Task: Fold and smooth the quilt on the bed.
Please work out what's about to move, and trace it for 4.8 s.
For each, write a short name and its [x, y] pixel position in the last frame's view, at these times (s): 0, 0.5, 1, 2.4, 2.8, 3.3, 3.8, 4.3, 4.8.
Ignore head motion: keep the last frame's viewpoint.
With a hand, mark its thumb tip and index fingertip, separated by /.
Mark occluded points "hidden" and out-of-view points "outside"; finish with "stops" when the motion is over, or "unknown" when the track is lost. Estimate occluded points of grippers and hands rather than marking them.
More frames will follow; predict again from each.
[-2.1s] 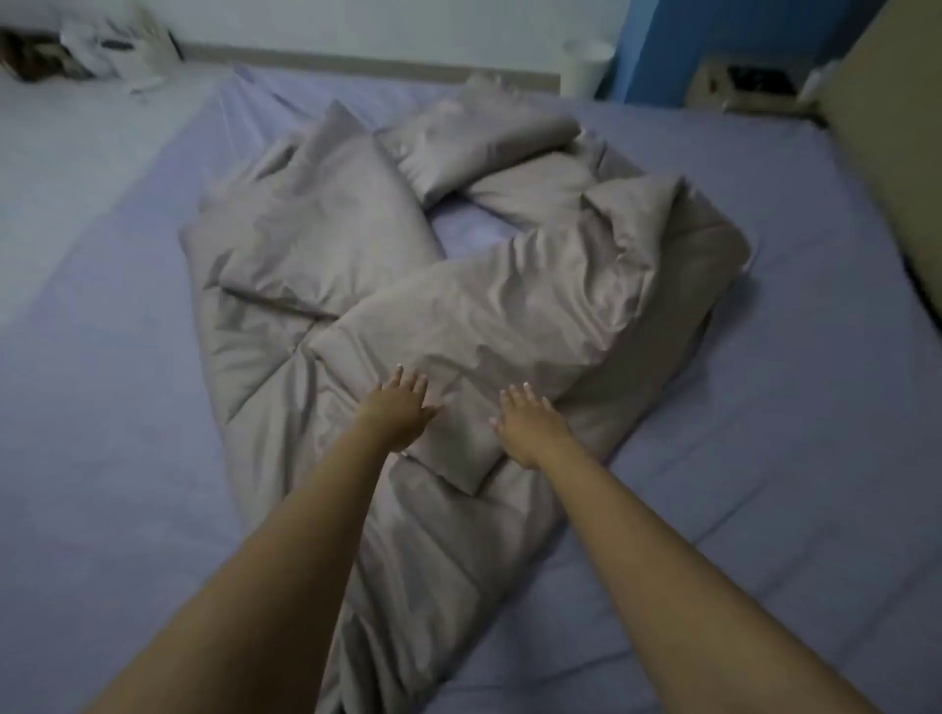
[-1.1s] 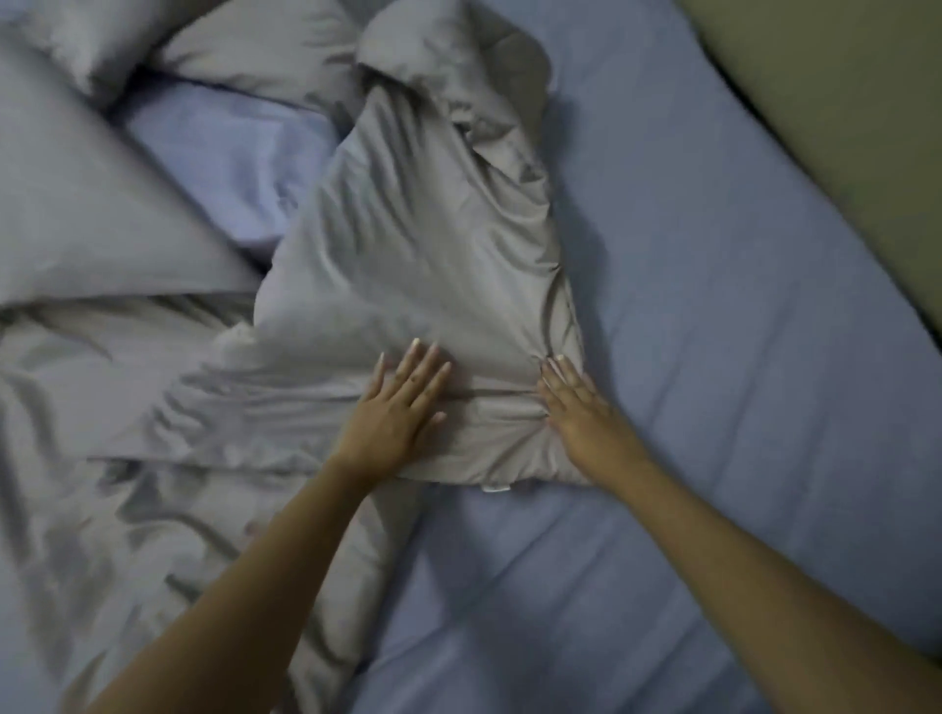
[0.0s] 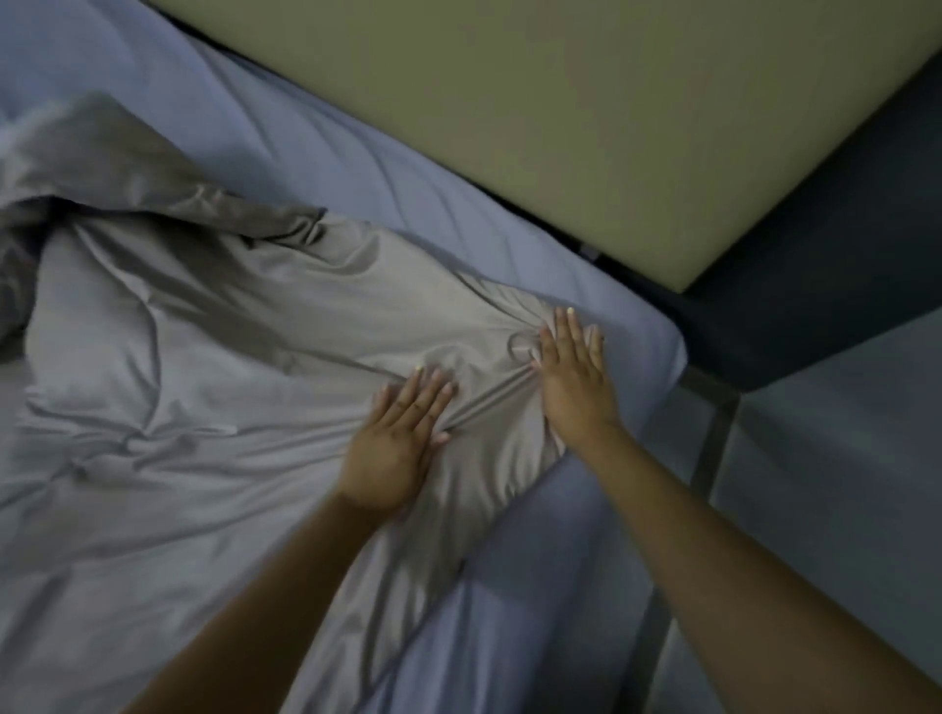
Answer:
grey-beige quilt: [235, 412] [392, 376] [351, 395] outside outside outside outside hidden hidden
left hand: [446, 420]/[447, 388] [579, 407]/[560, 362] [528, 400]/[497, 369] outside unknown
right hand: [538, 355]/[551, 323] [615, 341]/[630, 311] [595, 338]/[626, 305] outside outside outside outside unknown

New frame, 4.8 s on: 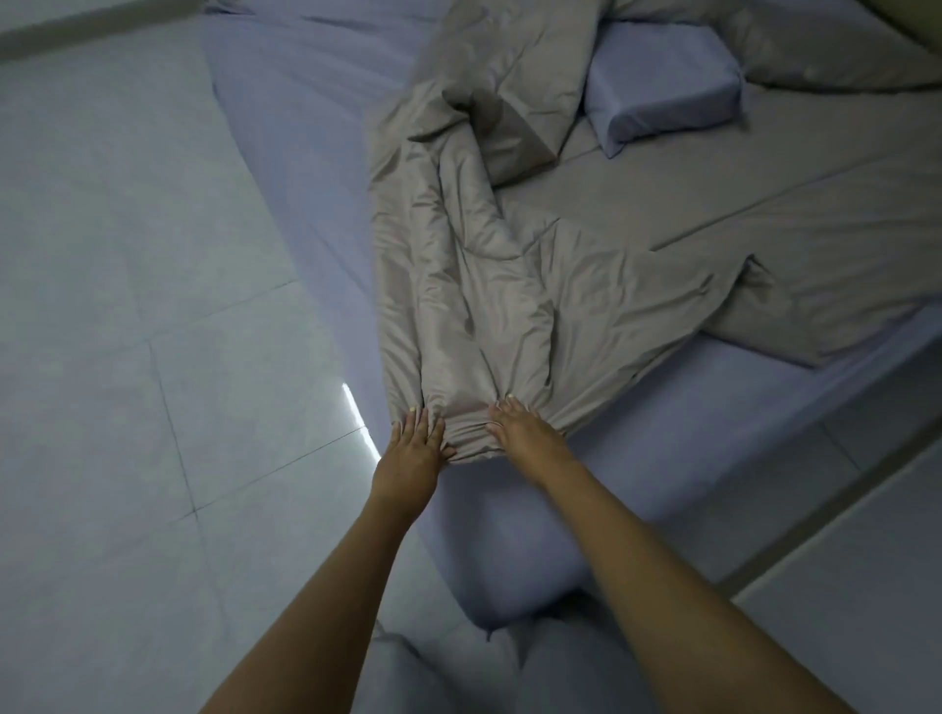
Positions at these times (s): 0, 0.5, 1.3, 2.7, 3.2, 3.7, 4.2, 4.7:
grey-beige quilt: [633, 213] [569, 273] [502, 350] [643, 261] stops
left hand: [445, 446]/[436, 411] [342, 574]/[345, 532] [246, 694]/[259, 630] [314, 200]/[333, 163] [282, 24]/[312, 5] outside outside outside
right hand: [489, 422]/[493, 400] [404, 540]/[414, 507] [338, 658]/[368, 619] [432, 269]/[491, 276] [368, 144]/[419, 170] outside/[395, 25] outside outside

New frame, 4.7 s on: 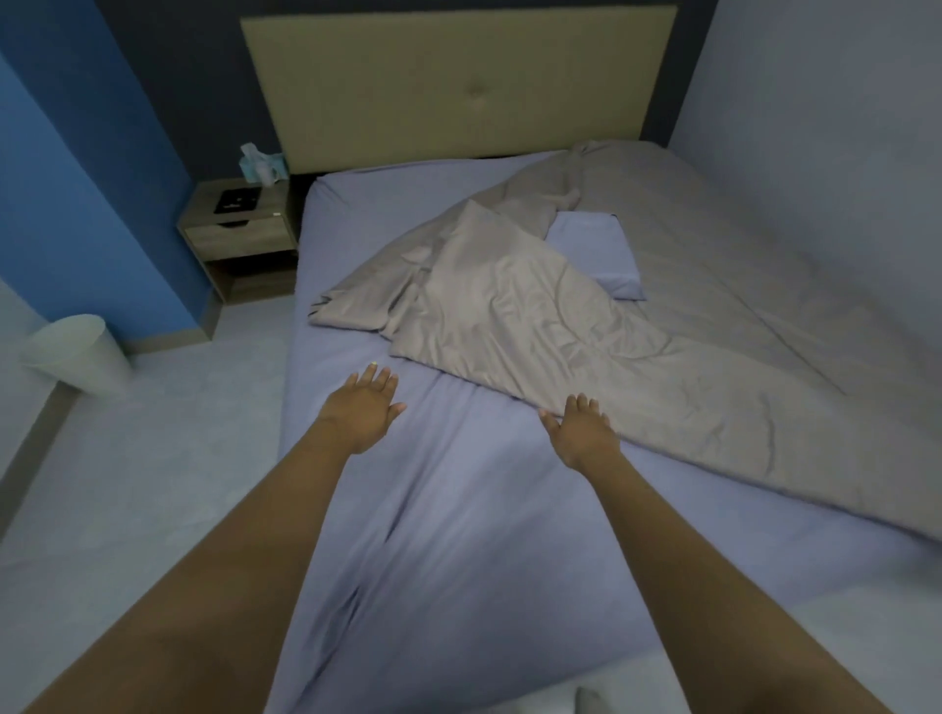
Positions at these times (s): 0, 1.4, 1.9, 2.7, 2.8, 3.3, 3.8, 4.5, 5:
grey-beige quilt: [648, 324] [648, 324] [503, 301] [485, 382] [477, 410] [415, 539] [424, 679] [592, 392] [592, 392]
left hand: [400, 400]/[392, 370] [423, 350]/[433, 330] [429, 358]/[434, 347] [321, 523]/[322, 499] [299, 559]/[300, 526] outside outside outside/[88, 664] [104, 451]/[133, 402]
right hand: [544, 410]/[576, 396] [442, 351]/[467, 345] [451, 363]/[465, 358] [367, 528]/[380, 519] [347, 559]/[363, 552] outside outside outside [205, 502]/[274, 495]

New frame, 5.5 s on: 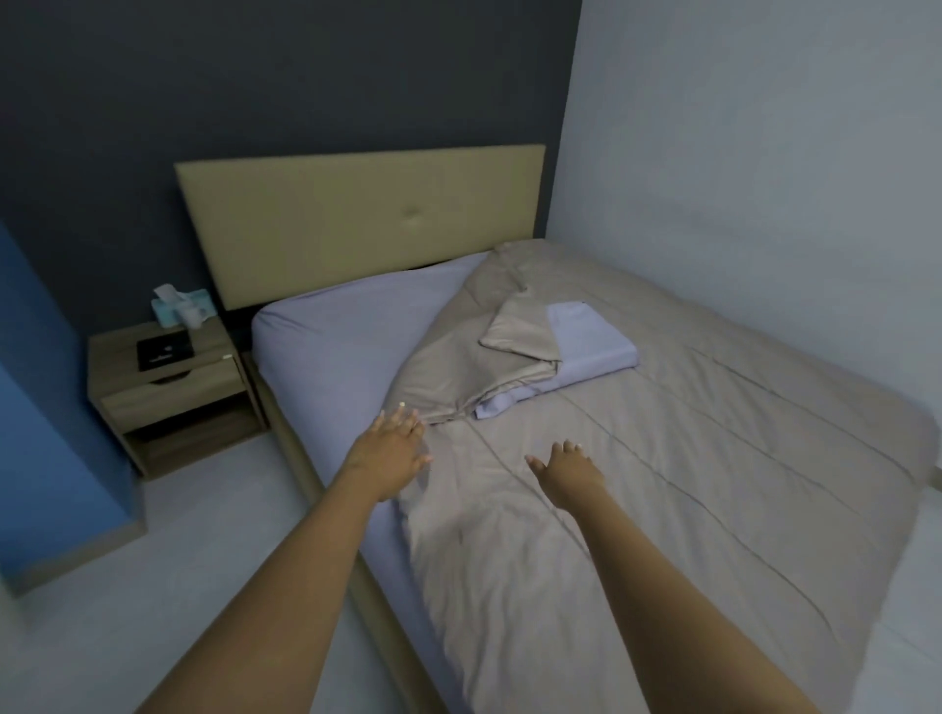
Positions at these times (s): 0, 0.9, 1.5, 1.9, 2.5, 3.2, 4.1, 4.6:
grey-beige quilt: [633, 442] [633, 442] [633, 442] [633, 442] [571, 441] [484, 431] [443, 361] [407, 338]
left hand: [430, 449]/[422, 411] [401, 311]/[412, 296] [421, 300]/[437, 293] [467, 329]/[480, 321] [504, 349]/[511, 340] [378, 324]/[384, 322] [311, 323]/[311, 321] [273, 296]/[272, 292]
right hand: [529, 456]/[561, 445] [453, 339]/[482, 352] [445, 318]/[463, 334] [483, 342]/[501, 352] [524, 352]/[540, 350] [395, 321]/[405, 332] [320, 335]/[328, 337] [281, 304]/[289, 308]

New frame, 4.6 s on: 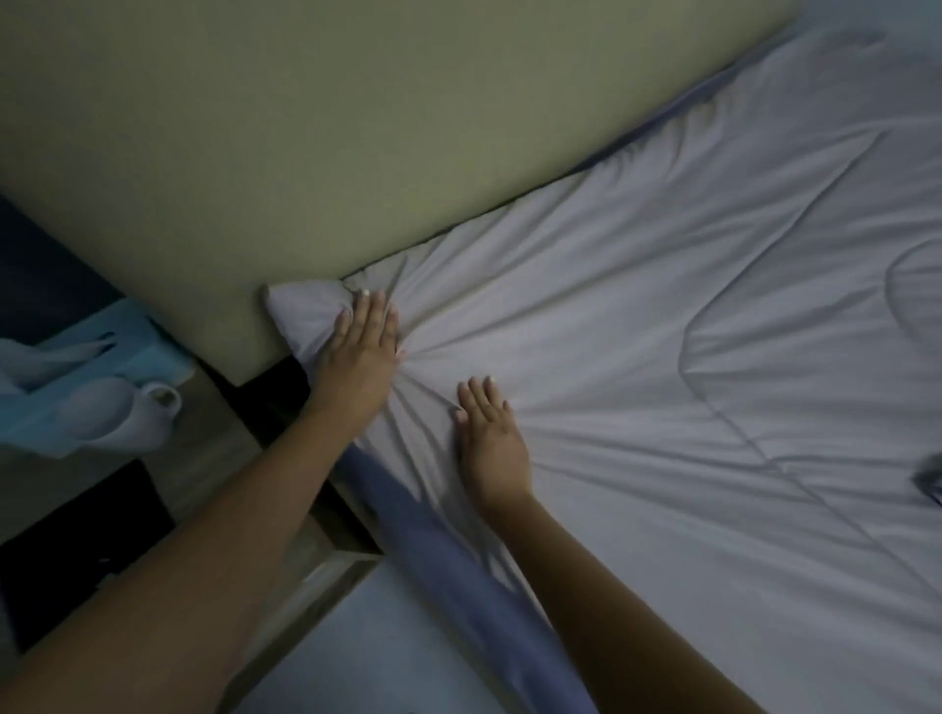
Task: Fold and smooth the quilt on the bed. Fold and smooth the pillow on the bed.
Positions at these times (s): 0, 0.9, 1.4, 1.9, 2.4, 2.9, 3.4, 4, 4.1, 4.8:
grey-beige quilt: [706, 368] [716, 385] outside stops
left hand: [396, 348]/[375, 319] [441, 387]/[408, 341] [582, 409]/[566, 339] unknown
right hand: [458, 404]/[461, 386] [460, 458]/[500, 401] [803, 521]/[827, 466] unknown

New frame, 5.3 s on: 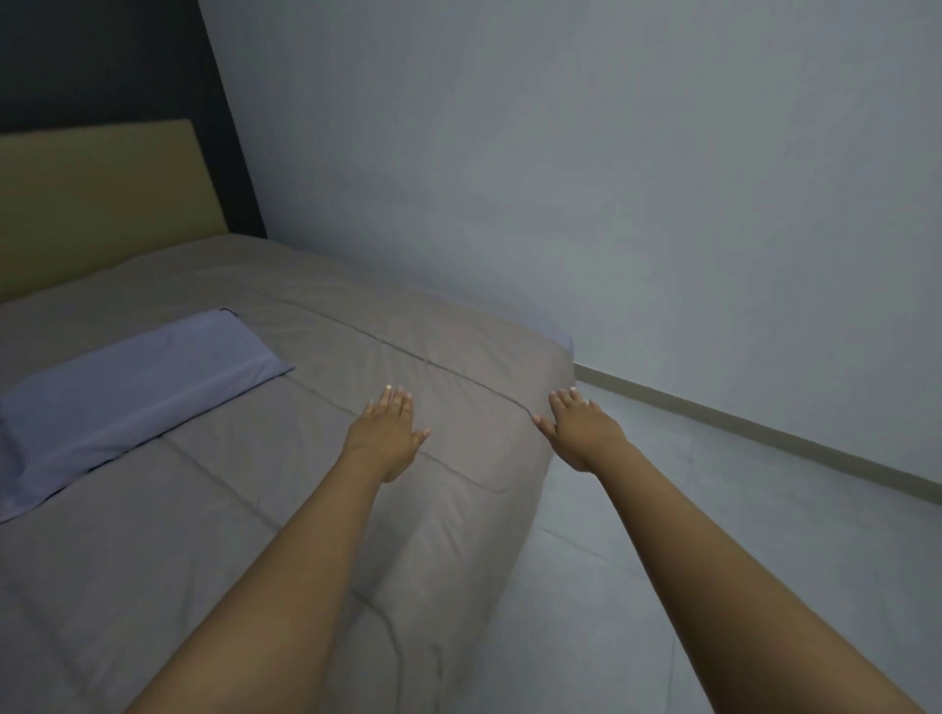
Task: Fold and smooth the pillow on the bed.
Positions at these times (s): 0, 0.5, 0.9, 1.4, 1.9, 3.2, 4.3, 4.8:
grey-beige quilt: [265, 456] [265, 456] [265, 456] [265, 456] [265, 456] [265, 456] [265, 456] [209, 259]
left hand: [425, 425]/[407, 390] [517, 335]/[492, 319] [520, 293]/[497, 286] [511, 248]/[490, 245] [486, 239]/[467, 240] [353, 216]/[336, 220] [246, 223]/[230, 229] [245, 255]/[233, 259]
right hand: [537, 414]/[555, 389] [583, 314]/[583, 303] [564, 268]/[558, 261] [537, 227]/[529, 225] [498, 214]/[486, 213] [352, 200]/[342, 201] [246, 210]/[238, 211] [229, 247]/[221, 245]

